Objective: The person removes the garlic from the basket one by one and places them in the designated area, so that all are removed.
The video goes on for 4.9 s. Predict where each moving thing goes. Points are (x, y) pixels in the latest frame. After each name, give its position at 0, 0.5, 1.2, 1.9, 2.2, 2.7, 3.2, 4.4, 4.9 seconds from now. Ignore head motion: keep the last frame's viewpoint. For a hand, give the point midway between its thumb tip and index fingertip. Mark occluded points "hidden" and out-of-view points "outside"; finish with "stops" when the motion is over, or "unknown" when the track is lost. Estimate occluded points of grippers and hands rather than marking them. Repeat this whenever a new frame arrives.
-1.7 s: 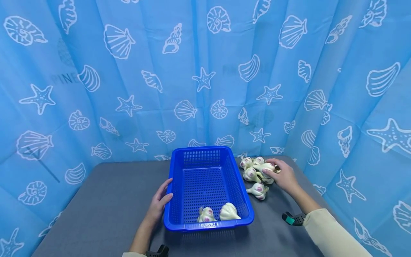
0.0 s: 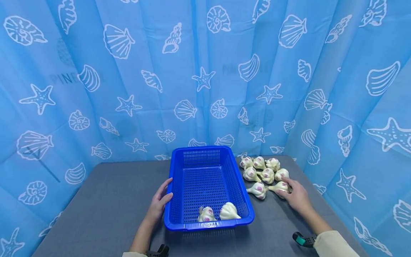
right hand: (283, 184) (286, 182) (278, 171) (256, 165) (245, 164) (223, 170) (212, 187) (218, 214) (222, 216)

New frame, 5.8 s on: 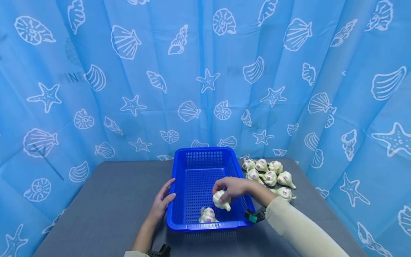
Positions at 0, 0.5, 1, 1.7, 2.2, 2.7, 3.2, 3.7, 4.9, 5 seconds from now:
white garlic bulb: (221, 199) (222, 190) (230, 177) (250, 170) (271, 172) (286, 173) (299, 177) (306, 184) (304, 193) (303, 193)
right hand: (222, 200) (224, 188) (232, 175) (255, 168) (276, 169) (291, 171) (304, 174) (311, 182) (307, 192) (308, 191)

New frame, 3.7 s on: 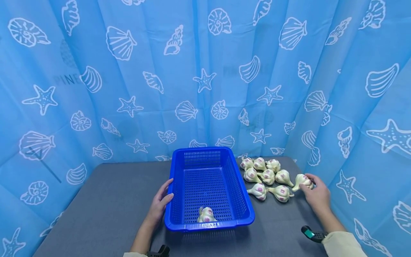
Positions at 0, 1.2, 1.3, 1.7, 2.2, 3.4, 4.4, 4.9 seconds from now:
white garlic bulb: (303, 182) (301, 191) stops
right hand: (308, 180) (305, 189) (305, 189) (308, 185) (300, 175) (252, 160) (217, 173) (207, 191)

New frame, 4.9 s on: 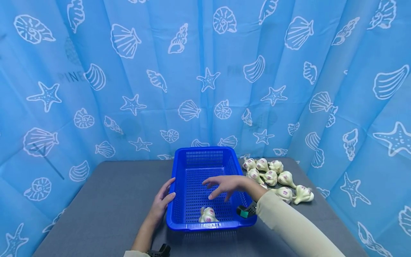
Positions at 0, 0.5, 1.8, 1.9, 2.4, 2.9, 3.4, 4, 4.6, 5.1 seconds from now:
white garlic bulb: (208, 215) (208, 215) (210, 209) (210, 205) (210, 187) (217, 178) (224, 169) (237, 163) (257, 162) (271, 177)
right hand: (209, 191) (203, 209) (210, 207) (209, 204) (210, 186) (219, 177) (225, 168) (239, 161) (262, 160) (278, 175)

